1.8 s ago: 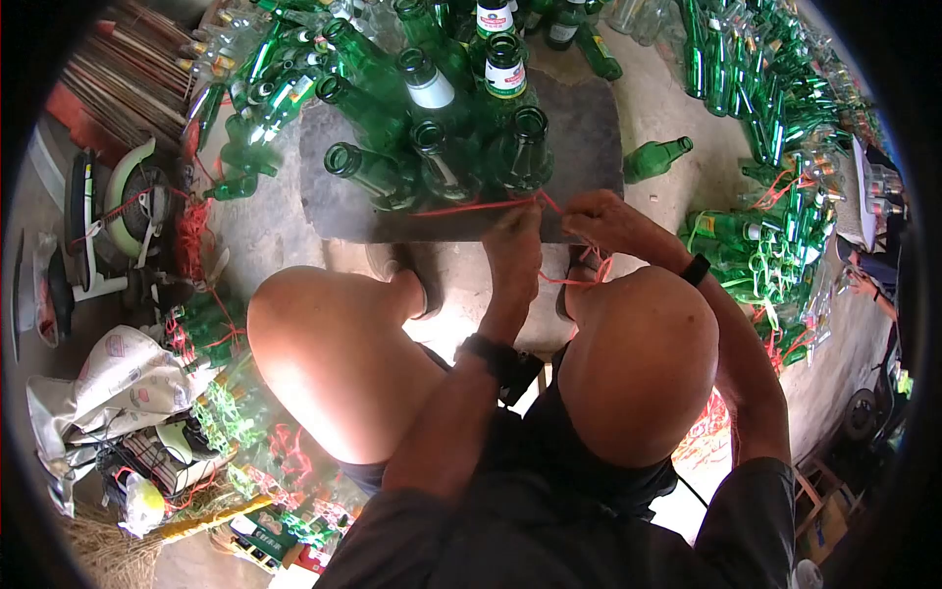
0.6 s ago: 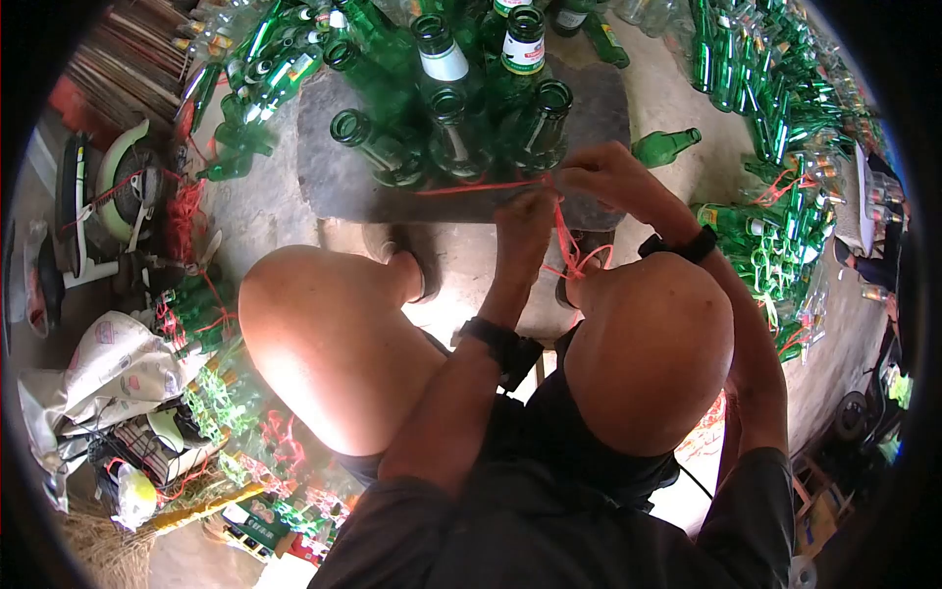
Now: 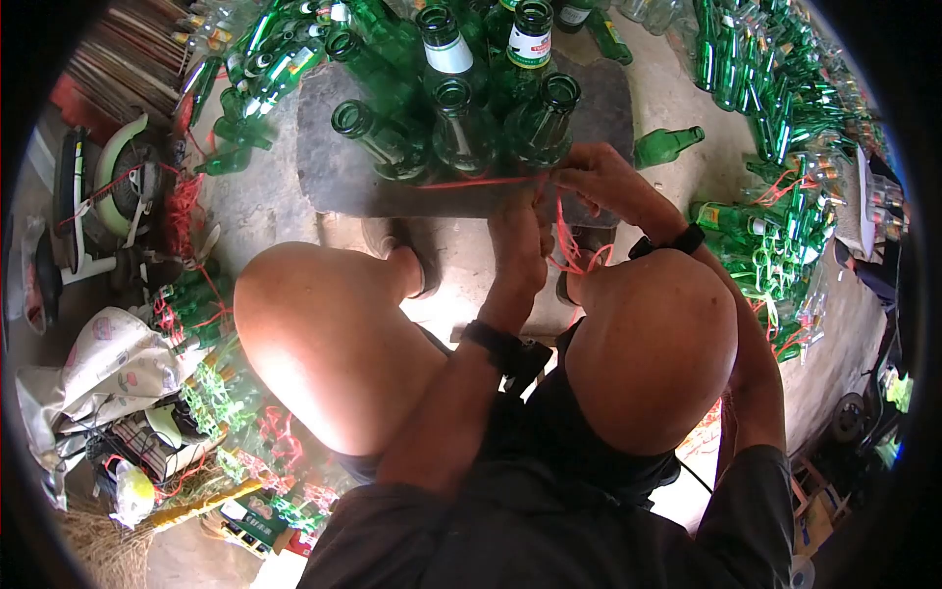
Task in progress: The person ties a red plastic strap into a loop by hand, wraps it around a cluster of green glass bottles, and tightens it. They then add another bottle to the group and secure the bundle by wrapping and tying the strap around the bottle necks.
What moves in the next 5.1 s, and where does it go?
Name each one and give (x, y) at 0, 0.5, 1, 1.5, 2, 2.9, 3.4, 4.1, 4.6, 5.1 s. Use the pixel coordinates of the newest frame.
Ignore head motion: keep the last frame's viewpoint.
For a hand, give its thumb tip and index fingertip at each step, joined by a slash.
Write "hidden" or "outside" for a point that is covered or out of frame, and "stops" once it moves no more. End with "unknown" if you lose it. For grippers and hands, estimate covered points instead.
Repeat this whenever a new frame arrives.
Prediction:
left hand: (529, 171)/(543, 189) (542, 185)/(545, 196) (543, 191)/(547, 186) (542, 190)/(544, 196) (554, 185)/(554, 174) (553, 184)/(548, 180) (553, 177)/(552, 171) (555, 175)/(547, 171) (554, 177)/(542, 169) (553, 178)/(539, 169)

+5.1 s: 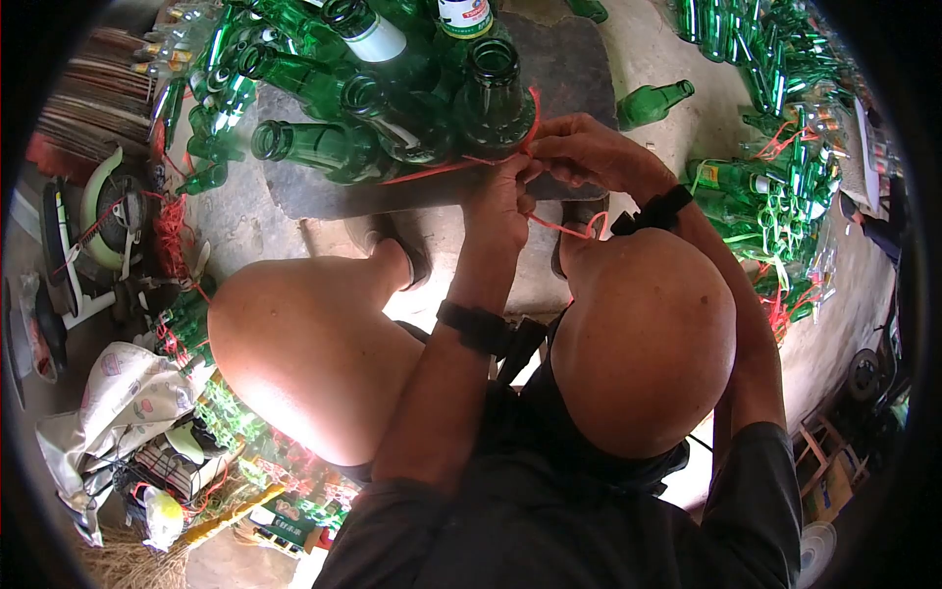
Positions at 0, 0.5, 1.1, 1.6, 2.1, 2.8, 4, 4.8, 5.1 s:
red plastic strap: (523, 150) (524, 151) (523, 152) (520, 153) (519, 156) (518, 157) (509, 157) (511, 177) (506, 172)
left hand: (528, 153)/(513, 144) (528, 153)/(511, 142) (530, 154)/(513, 143) (515, 164)/(501, 156) (518, 174)/(513, 172) (519, 161)/(504, 168) (517, 175)/(513, 176) (463, 225)/(462, 205) (373, 177)/(318, 122)
right hand: (534, 146)/(536, 159) (533, 147)/(539, 159) (528, 144)/(534, 163) (529, 130)/(533, 150) (537, 143)/(533, 160) (530, 139)/(531, 156) (526, 131)/(538, 154) (685, 4)/(731, 67) unknown

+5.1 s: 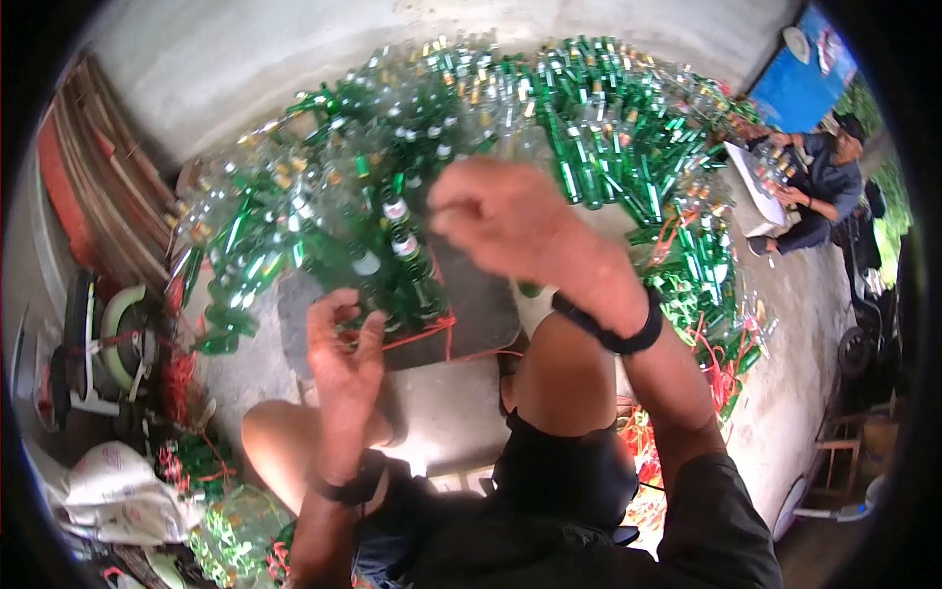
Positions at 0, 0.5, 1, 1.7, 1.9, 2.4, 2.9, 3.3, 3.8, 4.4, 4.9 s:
left hand: (373, 318)/(354, 295) (374, 293)/(362, 268) (379, 291)/(370, 267) (381, 296)/(371, 269) (381, 295)/(371, 268) (379, 306)/(370, 279) (380, 298)/(360, 272) (381, 302)/(364, 281) (384, 299)/(368, 284) (388, 309)/(371, 291) (389, 318)/(373, 298)
right hand: (450, 213)/(463, 211) (499, 458)/(500, 380) (567, 555)/(576, 516) (574, 574)/(563, 550) (576, 576)/(565, 552) (535, 564)/(507, 552) (368, 192)/(359, 176) (352, 206)/(349, 186) (351, 222)/(350, 199) stops

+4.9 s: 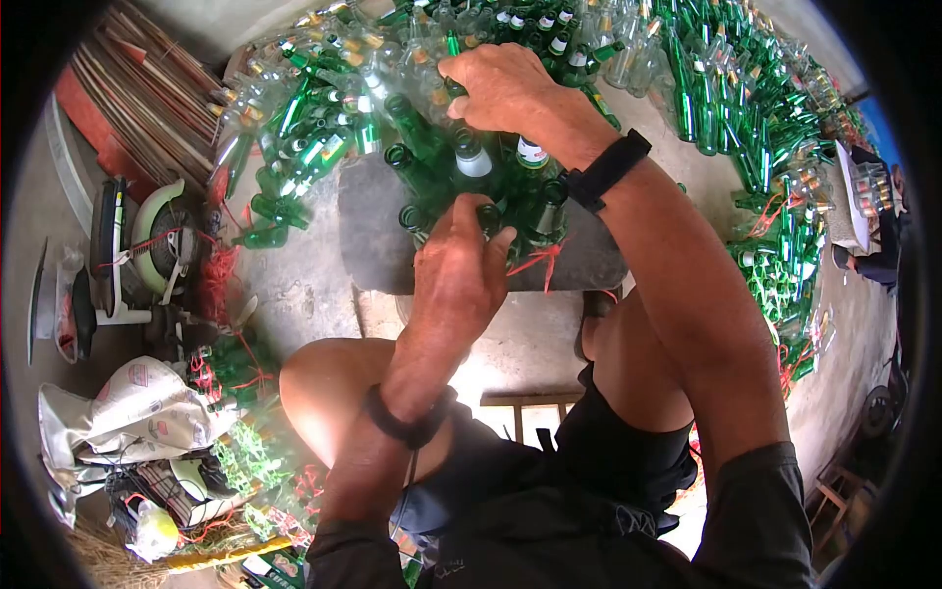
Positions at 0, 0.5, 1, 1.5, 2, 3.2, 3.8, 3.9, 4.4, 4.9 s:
left hand: (503, 235)/(484, 204) (504, 233)/(485, 203) (504, 237)/(487, 206) (505, 244)/(486, 212) (502, 250)/(485, 218) (498, 252)/(487, 224) (499, 257)/(481, 223) (497, 255)/(480, 222) (502, 249)/(481, 210) (503, 241)/(468, 187)
right hand: (460, 106)/(451, 75) (463, 93)/(452, 65) (462, 81)/(464, 72) (461, 78)/(461, 67) (459, 84)/(449, 57) (458, 139)/(469, 119) (473, 165)/(469, 150) (469, 168)/(470, 151) (457, 188)/(477, 162) (452, 148)/(474, 142)

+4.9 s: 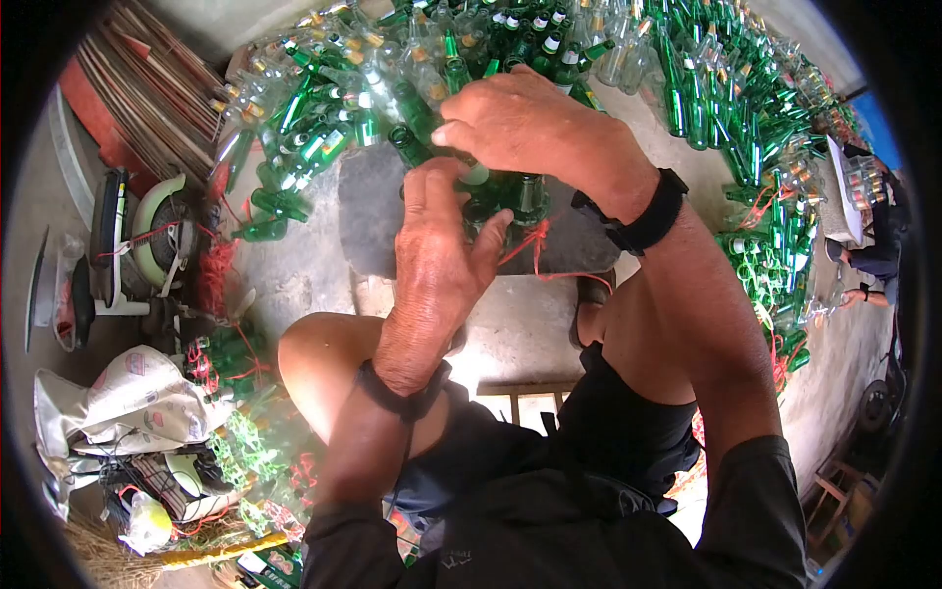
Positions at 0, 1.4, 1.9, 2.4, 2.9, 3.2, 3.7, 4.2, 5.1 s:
unlabeled green glass bottle: hidden (648, 200) (718, 40) (456, 28) (460, 75) (449, 83) (452, 82) (463, 117) hidden
left hand: (499, 220)/(466, 169) (505, 202)/(480, 138) (504, 203)/(476, 142) (504, 211)/(475, 144) (502, 211)/(473, 143) (503, 212)/(477, 142) (504, 213)/(474, 144) (501, 214)/(476, 145) (497, 214)/(486, 143)
right hand: (451, 135)/(472, 131) (670, 179)/(682, 181) unknown

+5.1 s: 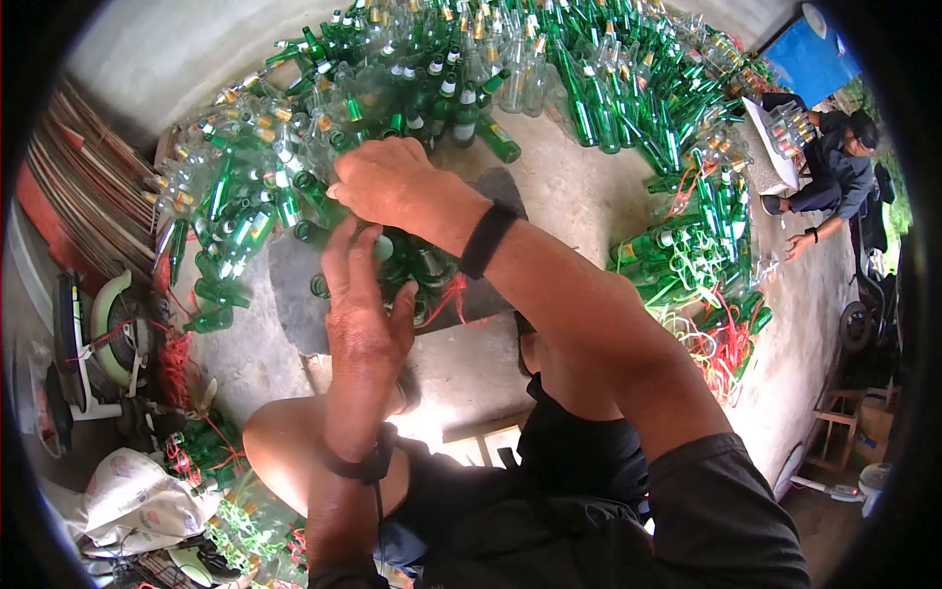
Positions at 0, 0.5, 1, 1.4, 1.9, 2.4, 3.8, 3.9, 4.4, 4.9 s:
left hand: (403, 288)/(375, 226) (405, 287)/(375, 228) (410, 288)/(379, 233) (404, 302)/(373, 247) (396, 304)/(361, 254) (396, 304)/(361, 252) (324, 317)/(307, 284) (308, 324)/(287, 287) (279, 385)/(259, 353) (270, 410)/(253, 379)
right hand: (337, 195)/(355, 186) (338, 194)/(355, 179) (485, 151)/(498, 136) (525, 402)/(507, 375) (461, 335)/(469, 310) (447, 313)/(451, 315) (723, 269)/(719, 251) (717, 271)/(716, 250) (707, 295)/(695, 256) (689, 330)/(689, 329)

